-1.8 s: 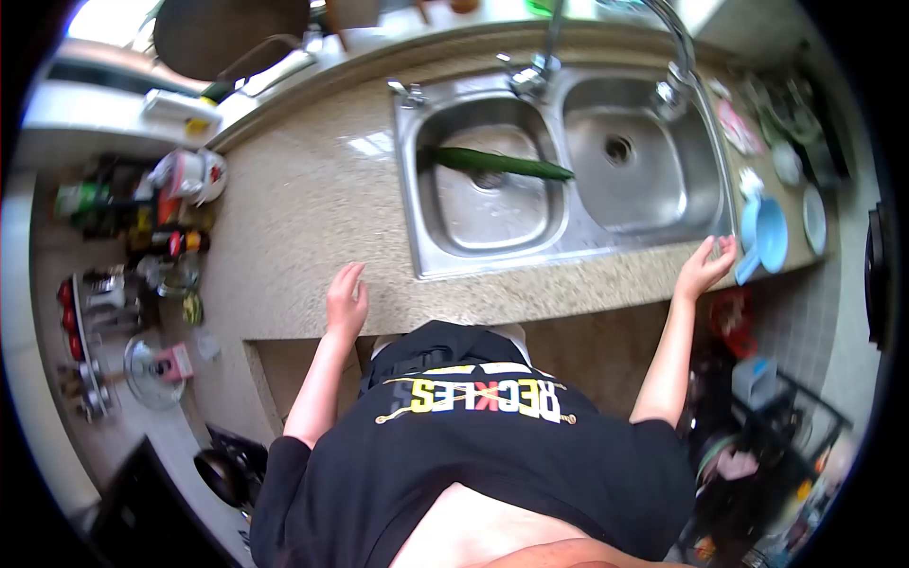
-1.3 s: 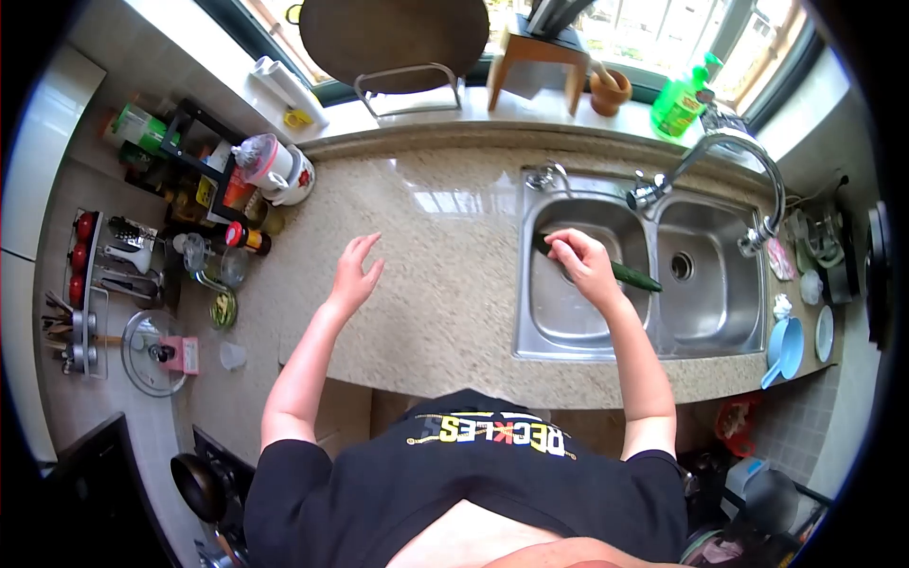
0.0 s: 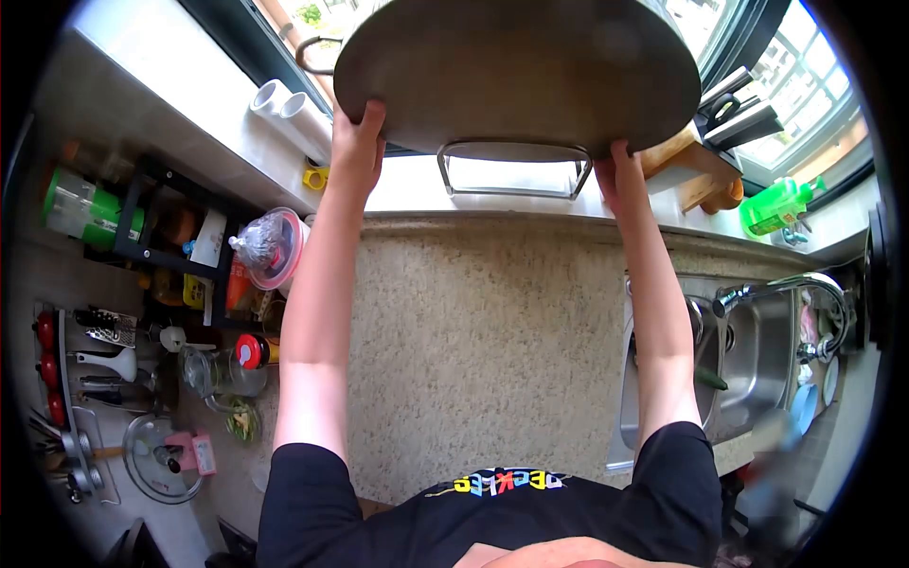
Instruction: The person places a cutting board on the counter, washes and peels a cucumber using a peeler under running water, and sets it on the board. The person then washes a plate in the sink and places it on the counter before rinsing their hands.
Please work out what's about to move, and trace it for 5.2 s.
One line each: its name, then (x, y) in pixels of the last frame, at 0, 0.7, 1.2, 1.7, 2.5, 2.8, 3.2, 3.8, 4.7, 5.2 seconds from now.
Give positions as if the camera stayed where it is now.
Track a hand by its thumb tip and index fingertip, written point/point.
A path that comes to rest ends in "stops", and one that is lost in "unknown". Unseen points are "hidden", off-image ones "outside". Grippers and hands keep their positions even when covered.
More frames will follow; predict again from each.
round wooden cutting board: (517, 68) (561, 307) (532, 443) (534, 433) (539, 424) stops
long green cucumber: (707, 378) (707, 378) (707, 378) (707, 378) (707, 378) (669, 375) (684, 457) (714, 523) (781, 457) (784, 422)
left hand: (375, 97)/(367, 74) (357, 421)/(351, 330) (454, 467)/(446, 451) (453, 451)/(441, 444) (458, 454)/(440, 455) (455, 477)/(438, 486) (476, 496)/(462, 500) (630, 504)/(625, 500) (744, 320)/(756, 293) (734, 343)/(744, 310)
right hand: (620, 133)/(611, 118) (750, 314)/(742, 277) (612, 433)/(621, 416) (613, 420)/(621, 410) (655, 374)/(668, 359) (673, 384)/(682, 369) (680, 451)/(673, 456) (705, 519)/(697, 515) (768, 455)/(762, 456) (775, 409)/(769, 410)

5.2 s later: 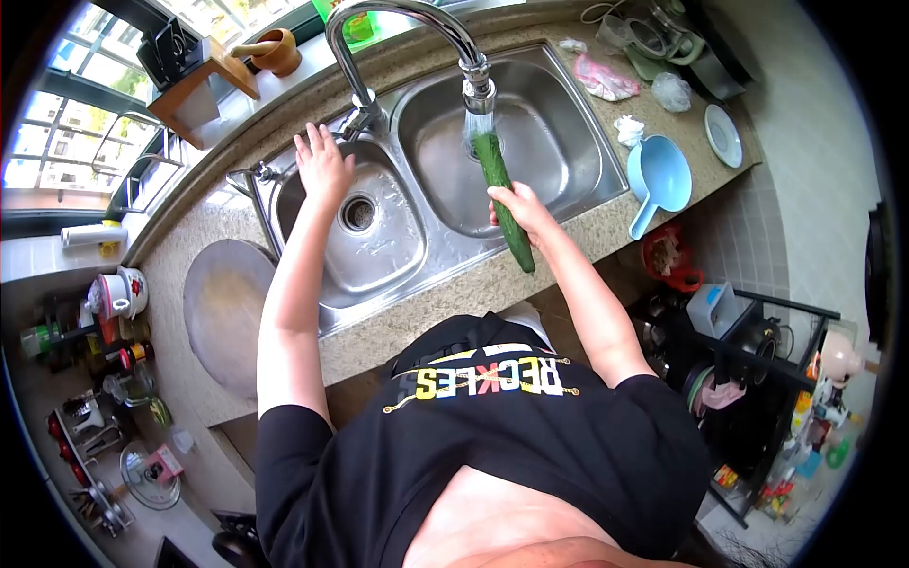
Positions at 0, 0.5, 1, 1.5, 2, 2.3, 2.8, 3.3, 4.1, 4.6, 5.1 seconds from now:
long green cucumber: (503, 200) (515, 155) (448, 160) (448, 164) (548, 138) (553, 146) (490, 163) (472, 207) (497, 140) (524, 128) (487, 153)
left hand: (350, 157)/(320, 126) (464, 91)/(462, 94) (397, 143)/(393, 153) (392, 156)/(392, 161) (450, 115)/(444, 122) (478, 131)/(482, 150) (502, 192)/(485, 170) (487, 232)/(478, 225) (508, 145)/(496, 154) (496, 166)/(488, 149) (478, 200)/(462, 190)
right hand: (490, 191)/(494, 195) (530, 179)/(527, 167) (469, 166)/(471, 151) (526, 130)/(515, 146) (579, 130)/(578, 124) (598, 125)/(592, 123) (482, 138)/(485, 142) (492, 102)/(485, 114) (514, 86)/(512, 96) (555, 89)/(554, 93) (471, 140)/(468, 145)

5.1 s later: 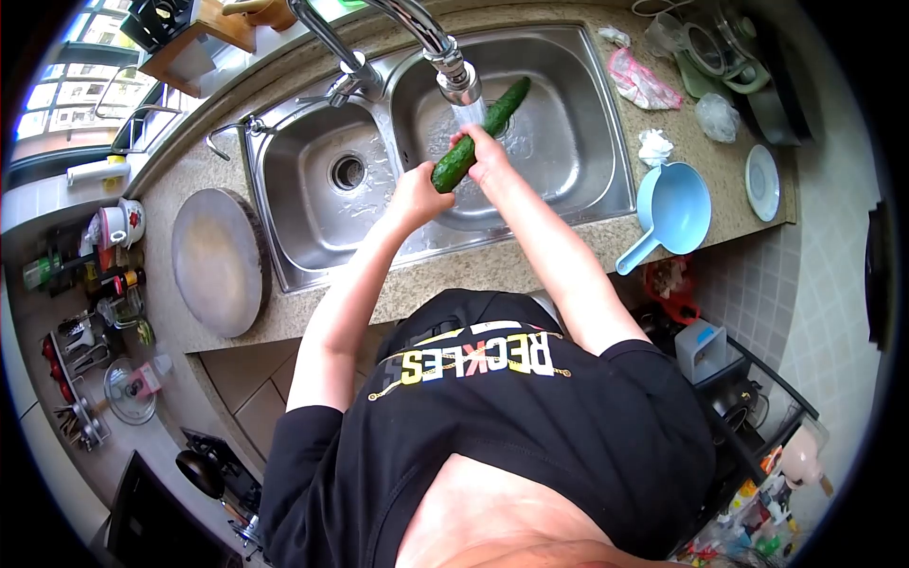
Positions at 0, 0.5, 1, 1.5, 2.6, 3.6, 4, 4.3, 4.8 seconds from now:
long green cucumber: (476, 142) (459, 197) (429, 192) (414, 201) (428, 193) (479, 116) (458, 101) (458, 128) (516, 138)
small cucumber end piece: hidden hidden hidden hidden (536, 158) (534, 236) (546, 284) (604, 314) (695, 304)
left hand: (449, 195)/(437, 180) (397, 246)/(395, 226) (348, 230)/(353, 201) (339, 245)/(337, 212) (369, 267)/(370, 240) (478, 98)/(489, 107) (454, 81)/(458, 87) (462, 105)/(468, 117) (501, 127)/(507, 142)
right hand: (464, 123)/(461, 126) (583, 107)/(574, 108) (527, 155)/(511, 148) (518, 167)/(507, 165) (547, 131)/(535, 165) (538, 223)/(528, 230) (550, 274)/(541, 275) (612, 309)/(608, 306) (695, 308)/(692, 313)

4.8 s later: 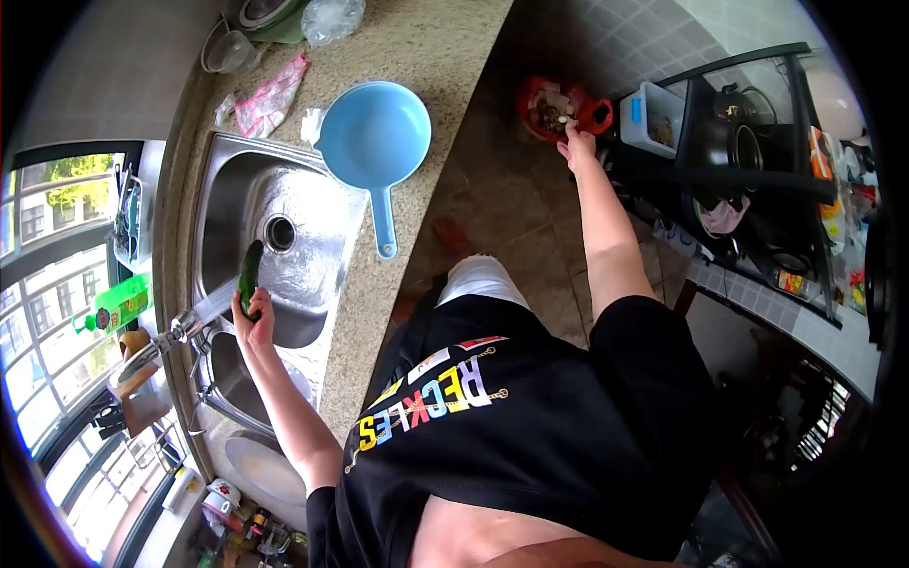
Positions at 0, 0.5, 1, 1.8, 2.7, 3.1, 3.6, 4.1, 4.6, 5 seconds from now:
long green cucumber: (250, 278) (258, 300) (254, 343) (238, 344) (210, 285) (236, 287) (236, 340) (251, 299) (276, 330) (257, 361)
light blue peeler: hidden hidden hidden hidden (133, 225) (133, 225) (133, 225) (133, 225) (133, 225) (176, 234)
left hand: (235, 292)/(250, 289) (245, 319)/(266, 310) (248, 342)/(257, 327) (231, 342)/(242, 325) (217, 294)/(241, 283) (246, 292)/(226, 275) (251, 354)/(245, 355) (220, 273)/(230, 270) (249, 302)/(256, 302) (261, 364)/(251, 344)
right hand: (568, 124)/(575, 129) (503, 199)/(504, 200) (284, 355)/(277, 344) (261, 323)/(260, 325) (198, 283)/(195, 271) (209, 223)/(213, 237) (227, 289)/(226, 291) (217, 285)/(218, 285) (132, 216)/(123, 215) (125, 214)/(118, 202)

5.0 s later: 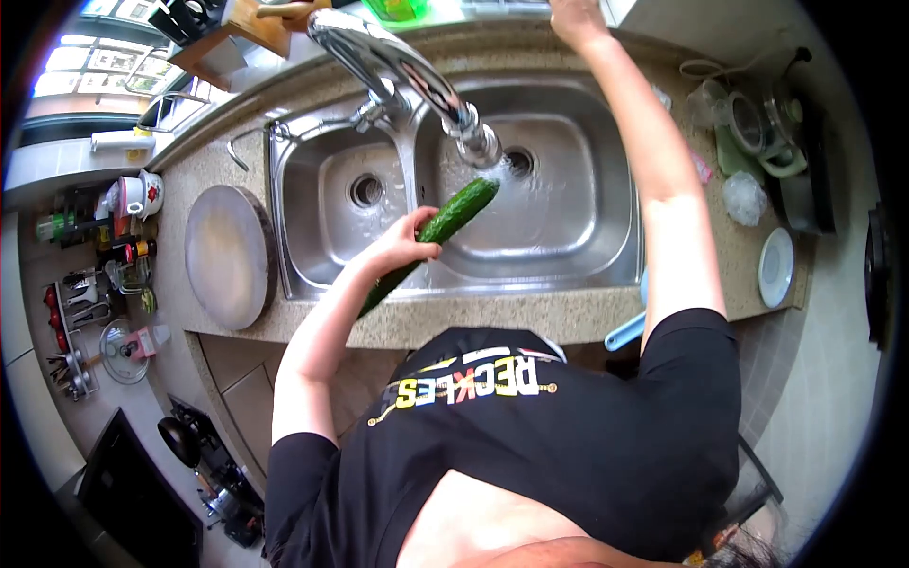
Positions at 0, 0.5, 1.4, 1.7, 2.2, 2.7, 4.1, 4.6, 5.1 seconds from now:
long green cucumber: (430, 239) (476, 249) (475, 249) (468, 242) (471, 231) (483, 217) (540, 167) (499, 191) (473, 197)
light blue peeler: (557, 83) (585, 221) (543, 229) (545, 228) (544, 211) (532, 226) (615, 159) (564, 186) (542, 181)
left hand: (438, 251)/(442, 218) (466, 288)/(466, 244) (461, 282)/(459, 247) (456, 274)/(452, 240) (458, 264)/(454, 230) (471, 251)/(461, 223) (516, 203)/(501, 185) (448, 166)/(435, 152) (330, 110)/(338, 116)
right hand: outside (591, 243)/(585, 239) (556, 265)/(560, 267) (551, 254)/(554, 262) (546, 247)/(549, 258) (539, 246)/(544, 254) (594, 137)/(593, 142) (570, 160)/(560, 168) (540, 156)/(531, 167)

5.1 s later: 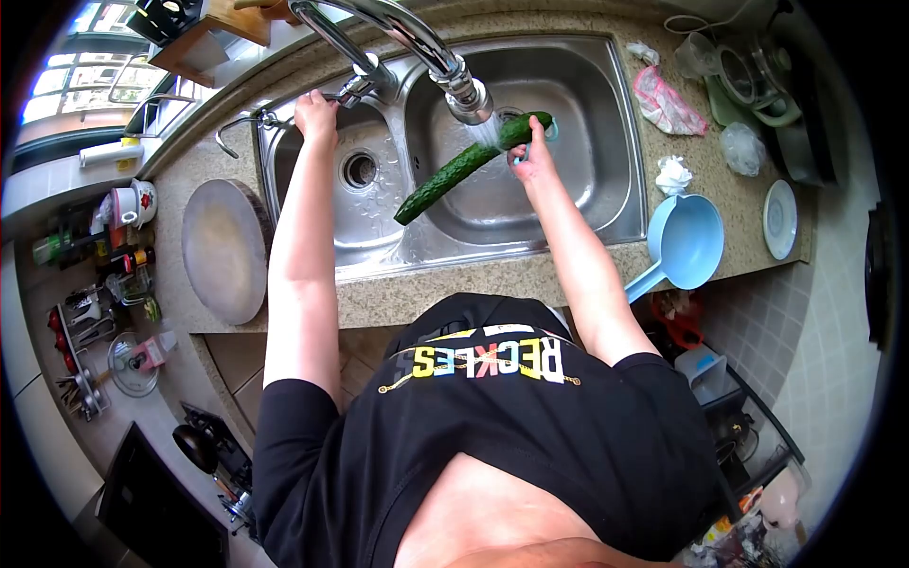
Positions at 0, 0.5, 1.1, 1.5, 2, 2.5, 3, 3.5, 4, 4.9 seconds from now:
long green cucumber: (469, 162) (462, 163) (455, 160) (451, 159) (451, 157) (448, 157) (447, 163) (447, 165) (496, 134) (511, 122)
light blue peeler: (537, 141) (524, 148) (517, 147) (516, 146) (518, 144) (514, 145) (512, 148) (511, 147) (542, 125) (566, 115)
left hand: (315, 89)/(324, 95) (323, 86)/(327, 90) (327, 92)/(333, 94) (327, 94)/(334, 94) (326, 95)/(333, 94) (324, 97)/(331, 94) (324, 96)/(332, 95) (322, 95)/(329, 97) (515, 126)/(505, 131) (523, 140)/(503, 117)
right hand: (533, 115)/(524, 127) (523, 117)/(515, 126) (518, 115)/(510, 125) (517, 113)/(509, 124) (516, 113)/(509, 124) (510, 113)/(501, 123) (509, 117)/(505, 132) (508, 117)/(503, 132) (523, 113)/(517, 124) (539, 99)/(539, 109)

